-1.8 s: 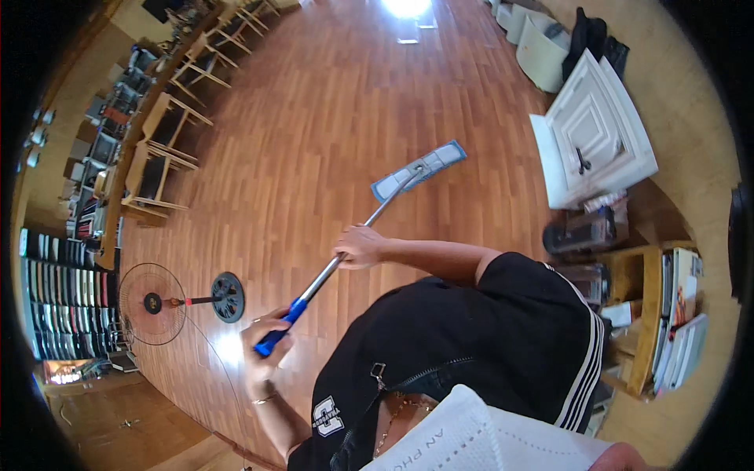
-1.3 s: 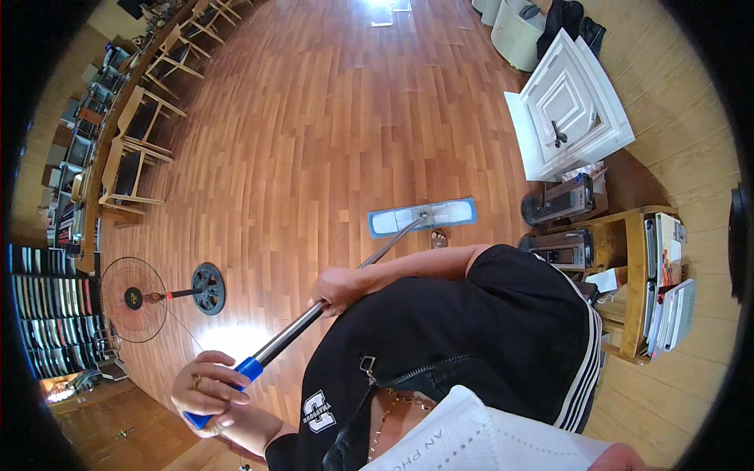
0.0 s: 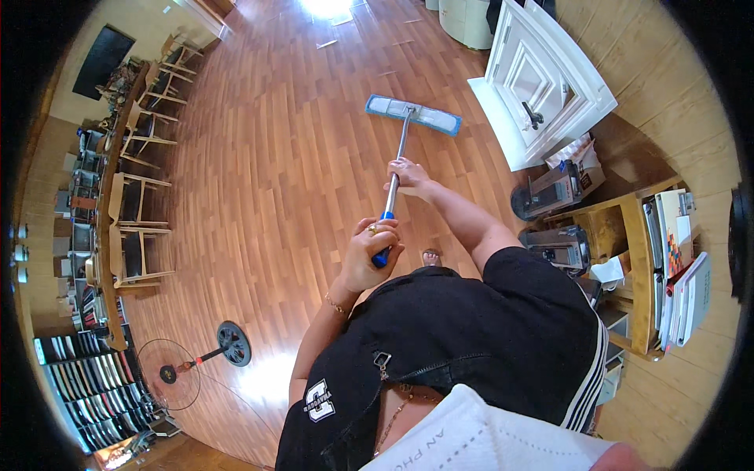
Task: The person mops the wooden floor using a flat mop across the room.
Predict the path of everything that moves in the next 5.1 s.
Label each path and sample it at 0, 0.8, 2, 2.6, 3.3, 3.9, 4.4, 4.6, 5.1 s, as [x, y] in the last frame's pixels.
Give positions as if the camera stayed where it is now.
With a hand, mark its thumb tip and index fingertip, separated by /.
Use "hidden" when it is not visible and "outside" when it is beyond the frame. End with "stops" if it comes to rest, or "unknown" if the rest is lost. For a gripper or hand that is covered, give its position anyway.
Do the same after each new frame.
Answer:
flat mop with blue grip and metal pole: [411, 114] [307, 326] [294, 86] [264, 132] [225, 298] [235, 347] [204, 272] [197, 240] [176, 248]
left hand: [400, 247]/[397, 246] outside [293, 281]/[279, 274] [274, 291]/[274, 286] [310, 341]/[311, 333] [320, 419]/[321, 409] [285, 305]/[283, 301] [265, 258]/[267, 258] [239, 259]/[237, 256]
right hand: [386, 189]/[395, 178] [314, 359]/[319, 353] [295, 127]/[298, 125] [286, 183]/[287, 172] [250, 444]/[259, 431] outside [205, 394]/[212, 399] [195, 342]/[197, 342] [186, 345]/[187, 344]

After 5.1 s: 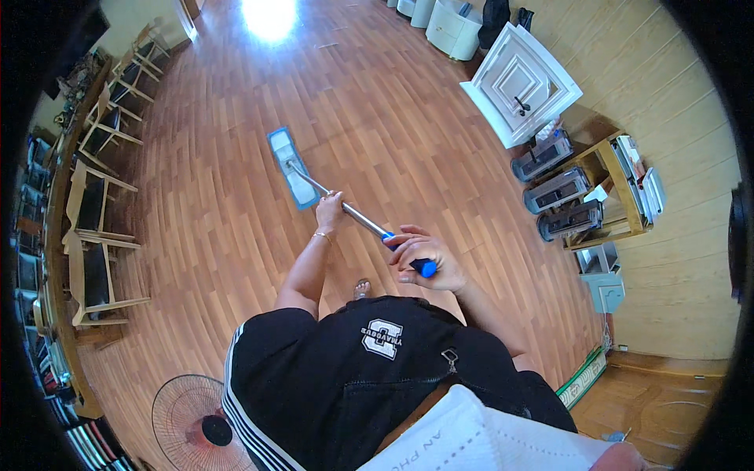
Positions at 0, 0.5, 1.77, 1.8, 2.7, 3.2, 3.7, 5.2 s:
flat mop with blue grip and metal pole: [291, 166] [338, 229] [398, 277] [389, 277] [273, 333] [365, 282] [413, 229] [191, 296]
left hand: [348, 204]/[343, 202] [401, 256]/[395, 255] [466, 304]/[462, 301] [458, 300]/[454, 297] [349, 306]/[341, 309] [436, 291]/[433, 290] [478, 283]/[474, 279] [265, 269]/[261, 274]
right hand: [397, 280]/[407, 272] [492, 357]/[506, 351] [578, 417]/[577, 396] [575, 415]/[573, 393] [459, 358]/[463, 354] [558, 385]/[557, 368] [572, 376]/[565, 366] [319, 302]/[323, 297]

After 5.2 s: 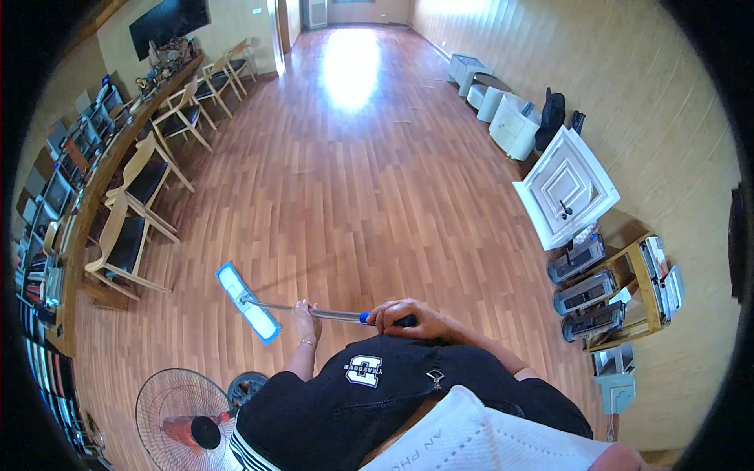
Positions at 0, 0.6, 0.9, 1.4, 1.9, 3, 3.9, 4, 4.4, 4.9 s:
flat mop with blue grip and metal pole: [246, 300] [350, 235] [424, 217] [419, 200] [392, 260] outside [494, 260] [496, 233] [475, 172] [447, 177]
left hand: [315, 306]/[310, 309] [418, 273]/[410, 271] [467, 276]/[465, 274] [449, 239]/[448, 236] [440, 249]/[435, 251] [422, 440]/[423, 449] [476, 268]/[470, 278] [480, 253]/[472, 256] [517, 224]/[491, 216] [501, 232]/[488, 224]
right hand: [387, 338]/[391, 335] [522, 322]/[507, 307] [574, 296]/[562, 296] [547, 243]/[545, 240] [573, 243]/[556, 227] [512, 398]/[512, 394] [610, 218]/[602, 211] [613, 217]/[601, 208] [494, 227]/[491, 218] [440, 243]/[445, 238]

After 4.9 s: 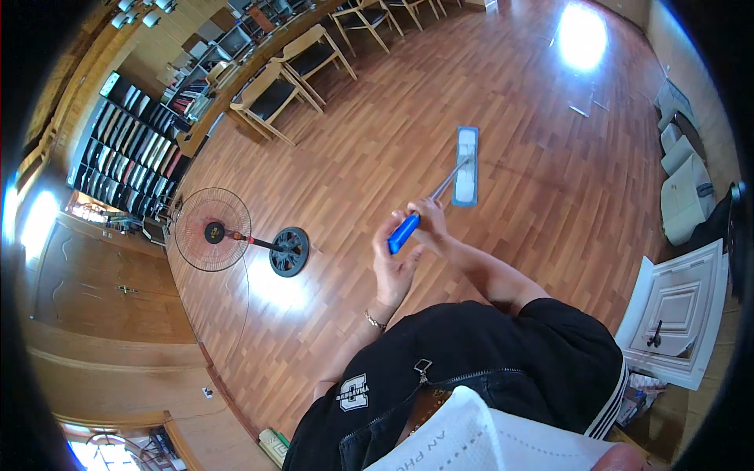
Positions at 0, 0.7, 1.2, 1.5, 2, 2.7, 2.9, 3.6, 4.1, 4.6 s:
flat mop with blue grip and metal pole: [467, 161] [433, 269] [498, 190] [530, 164] [536, 228] [493, 355] [517, 346] [621, 250] [621, 263] [559, 381]
left hand: [421, 247]/[390, 222] [215, 386]/[204, 377] [413, 286]/[407, 285] [497, 272]/[497, 266] [453, 298]/[449, 294] [238, 326]/[259, 323] [292, 361]/[307, 357] [572, 320]/[574, 315] [549, 313]/[558, 304] [382, 379]/[416, 382]
right hand: [399, 218]/[413, 218] [356, 327]/[365, 317] [444, 236]/[451, 232] [493, 209]/[496, 208] [479, 239]/[489, 239] [416, 311]/[423, 311] [445, 308]/[452, 316] [566, 261]/[576, 265] [557, 259]/[566, 264] [503, 325]/[506, 328]

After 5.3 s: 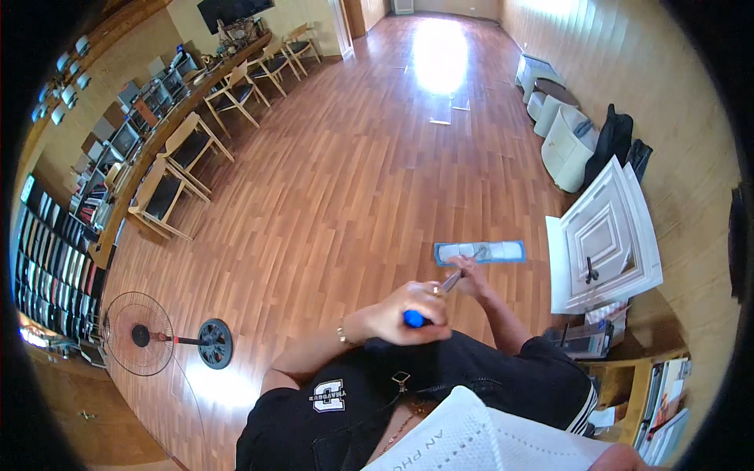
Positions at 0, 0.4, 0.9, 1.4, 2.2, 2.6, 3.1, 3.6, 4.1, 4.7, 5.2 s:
flat mop with blue grip and metal pole: [479, 252] [478, 187] [402, 215] [349, 283] [309, 317] [261, 400] outside [274, 456] [304, 325] [330, 277] [251, 355]
left hand: [446, 335]/[432, 330] [470, 232]/[466, 233] [446, 246]/[437, 247] [445, 267]/[438, 254] [392, 298]/[388, 295] [335, 353]/[332, 360] [312, 446]/[313, 448] [310, 405]/[307, 407] [418, 302]/[412, 299] [438, 273]/[434, 271] [341, 322]/[337, 316]
right hand: [445, 275]/[451, 271] [444, 221]/[455, 217] [399, 266]/[396, 248] [490, 296]/[444, 210] [415, 355]/[432, 301] [322, 389]/[319, 364] [259, 449]/[269, 446] [264, 406]/[274, 405] [537, 336]/[513, 318] [526, 328]/[519, 305] [378, 359]/[372, 343]

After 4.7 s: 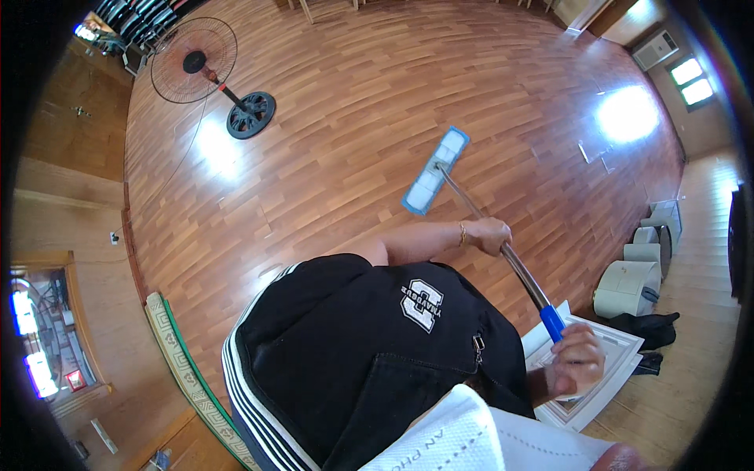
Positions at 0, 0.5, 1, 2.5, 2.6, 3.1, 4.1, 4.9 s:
flat mop with blue grip and metal pole: [438, 167] [296, 157] [191, 212] [304, 131] [324, 113] [327, 81] [352, 95] [522, 99]
left hand: [499, 255]/[498, 250] [392, 203]/[393, 195] [260, 222]/[256, 219] [347, 163]/[340, 162] [346, 149]/[342, 141] [325, 169]/[311, 141] [188, 200]/[188, 200] [484, 148]/[484, 145]
right hand: [545, 387]/[557, 367] [454, 300]/[455, 277] [268, 257]/[270, 254] [359, 212]/[371, 210] [351, 196]/[360, 191] [299, 145]/[299, 141] [278, 172]/[280, 167] [468, 129]/[468, 135]

